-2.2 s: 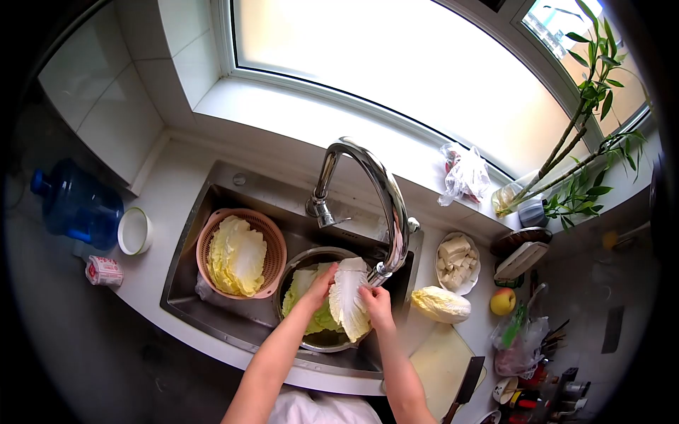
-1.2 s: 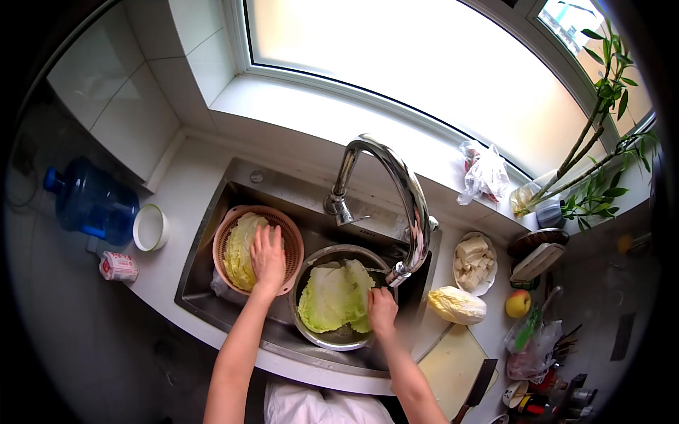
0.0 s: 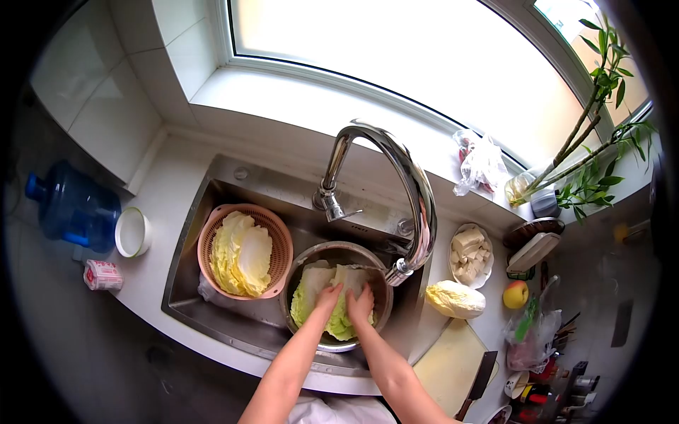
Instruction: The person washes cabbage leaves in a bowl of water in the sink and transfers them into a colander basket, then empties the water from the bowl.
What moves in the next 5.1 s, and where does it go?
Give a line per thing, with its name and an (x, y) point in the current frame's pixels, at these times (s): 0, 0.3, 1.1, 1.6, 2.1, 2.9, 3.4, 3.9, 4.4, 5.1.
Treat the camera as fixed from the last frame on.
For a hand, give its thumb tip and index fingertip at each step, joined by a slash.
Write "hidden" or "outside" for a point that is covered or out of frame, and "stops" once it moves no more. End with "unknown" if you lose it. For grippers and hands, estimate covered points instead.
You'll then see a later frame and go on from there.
green-edged cabbage leaf: (348, 298) (352, 296) (322, 287) (256, 251) stops
bunch of cabbage leaves: (315, 295) (315, 295) (315, 295) (328, 299) (343, 295) (338, 300) (340, 295) (342, 297) (335, 298) (334, 296)
left hand: (340, 284)/(335, 286) (335, 280)/(339, 283) (309, 276)/(308, 264) (299, 267)/(298, 255) (321, 290)/(314, 279) (310, 293)/(308, 286) (324, 302)/(321, 275) (320, 292)/(301, 274) (321, 288)/(315, 282) (310, 292)/(303, 283)
right hand: (349, 289)/(364, 279) (369, 286)/(369, 285) (347, 278)/(346, 270) (343, 292)/(354, 276) (361, 291)/(360, 291) (371, 292)/(375, 288) (333, 298)/(343, 279) (324, 283)/(344, 259) (343, 294)/(352, 277) (347, 295)/(369, 289)

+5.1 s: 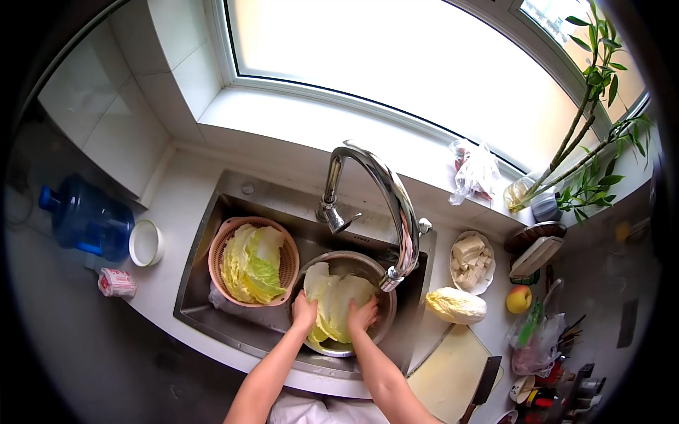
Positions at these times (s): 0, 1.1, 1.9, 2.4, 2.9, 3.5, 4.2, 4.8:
bunch of cabbage leaves: (336, 303) (346, 306) (341, 303) (343, 303) (331, 311) (374, 325) (419, 344) (417, 334)
left hand: (315, 300)/(308, 292) (324, 295)/(325, 286) (319, 300)/(312, 293) (318, 294)/(315, 285) (314, 307)/(310, 296) (331, 292)/(342, 278) (332, 325)/(340, 318) (291, 262)/(297, 255)
right hand: (351, 302)/(373, 297) (363, 289)/(362, 283) (334, 306)/(342, 288) (356, 300)/(373, 285) (346, 309)/(349, 299) (395, 339)/(409, 325) (419, 355)/(436, 346) (418, 345)/(433, 338)

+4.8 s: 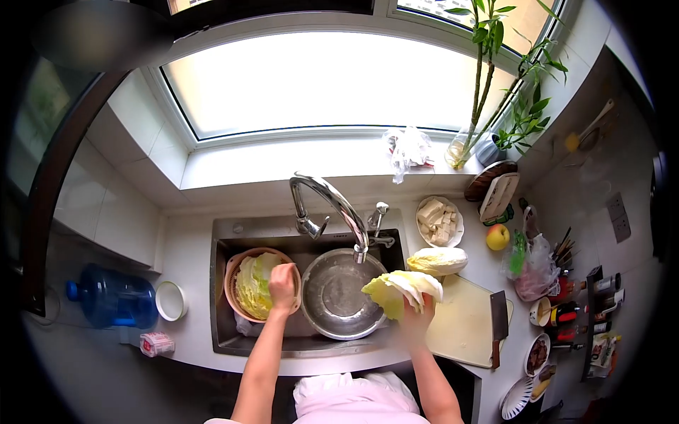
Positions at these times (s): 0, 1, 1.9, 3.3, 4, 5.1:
pink colander basket: (261, 284) (262, 285) (303, 302) (289, 299) (302, 303) (324, 295)
bunch of cabbage leaves: (403, 290) (391, 291) (374, 300) (311, 314) (309, 317) (332, 311)
left hand: (290, 271)/(292, 264) (248, 307)/(251, 303) (280, 327)/(282, 319) (256, 327)/(258, 313) (297, 313)/(297, 311) (323, 324)/(317, 305)
right hand: (407, 299)/(417, 289) (396, 296)/(401, 280) (391, 298)/(400, 284) (336, 319)/(335, 303) (342, 328)/(351, 306) (361, 324)/(372, 303)

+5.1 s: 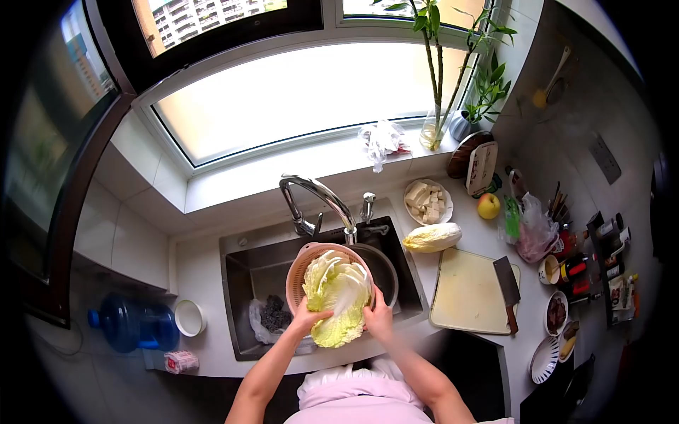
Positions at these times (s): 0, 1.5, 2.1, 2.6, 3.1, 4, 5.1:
pink colander basket: (330, 286) (305, 280) (303, 295) (297, 303) (296, 296) (304, 293) (277, 292)
bunch of cabbage leaves: (339, 299) (304, 299) (291, 296) (278, 299) (283, 295) (298, 303) (266, 294)
left hand: (333, 313)/(325, 297) (287, 342)/(297, 318) (297, 302)/(289, 272) (309, 312)/(298, 314) (314, 310)/(310, 307) (256, 287)/(272, 288) (249, 294)/(245, 289)
right hand: (368, 306)/(375, 285) (346, 300)/(348, 277) (342, 305)/(342, 284) (332, 312)/(328, 300) (336, 306)/(334, 284) (347, 302)/(341, 290) (299, 306)/(309, 286)

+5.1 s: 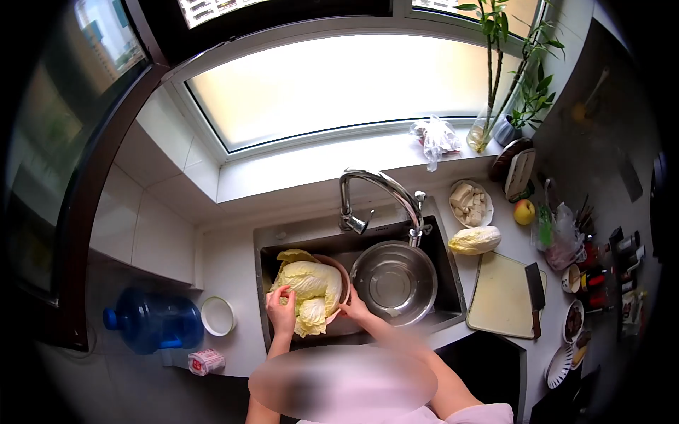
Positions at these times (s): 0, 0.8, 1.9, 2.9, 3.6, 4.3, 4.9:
pink colander basket: (315, 289) (321, 297) (321, 297) (318, 290) (342, 298) (478, 292) (539, 250)
white bowl with blue stripes: (559, 366) (559, 366) (563, 321) (518, 246) (517, 246) (534, 248) hidden
bunch of cabbage leaves: (308, 294) (531, 221) stops
left hand: (292, 294)/(288, 289) (455, 327)/(455, 308) (502, 342)/(506, 326) (324, 309)/(325, 308) (343, 338)/(341, 327) (438, 323)/(438, 311) (506, 271)/(500, 266)
right hand: (338, 305)/(349, 284) (517, 329)/(514, 325) (568, 340)/(566, 338) (525, 266)/(519, 269) (523, 267)/(517, 268) (502, 293)/(494, 283) (552, 276)/(546, 267)

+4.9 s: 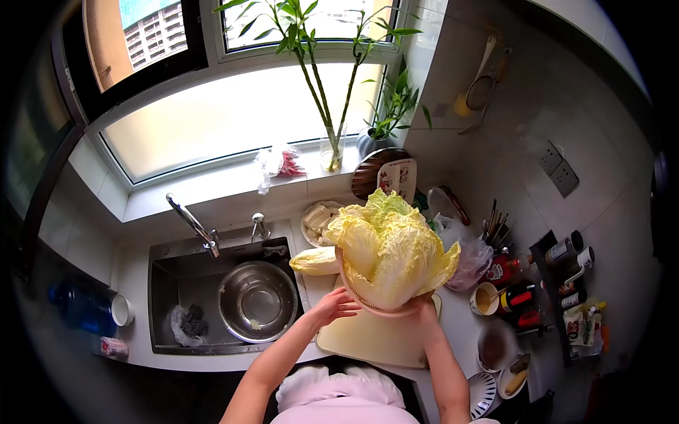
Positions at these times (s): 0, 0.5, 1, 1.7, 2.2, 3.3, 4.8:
pink colander basket: (386, 269) (394, 251) stops
left hand: (348, 293)/(351, 288) (368, 272)/(367, 265) (369, 277)/(368, 271) (223, 296)/(216, 291) (202, 290)/(200, 286) (200, 314)/(193, 307) (228, 325)/(224, 320)
right hand: (413, 300)/(408, 289) (413, 282)/(408, 279) (416, 277)/(414, 273) (311, 310)/(309, 311) (284, 316)/(300, 307) (279, 325)/(279, 324) (274, 298)/(281, 293)

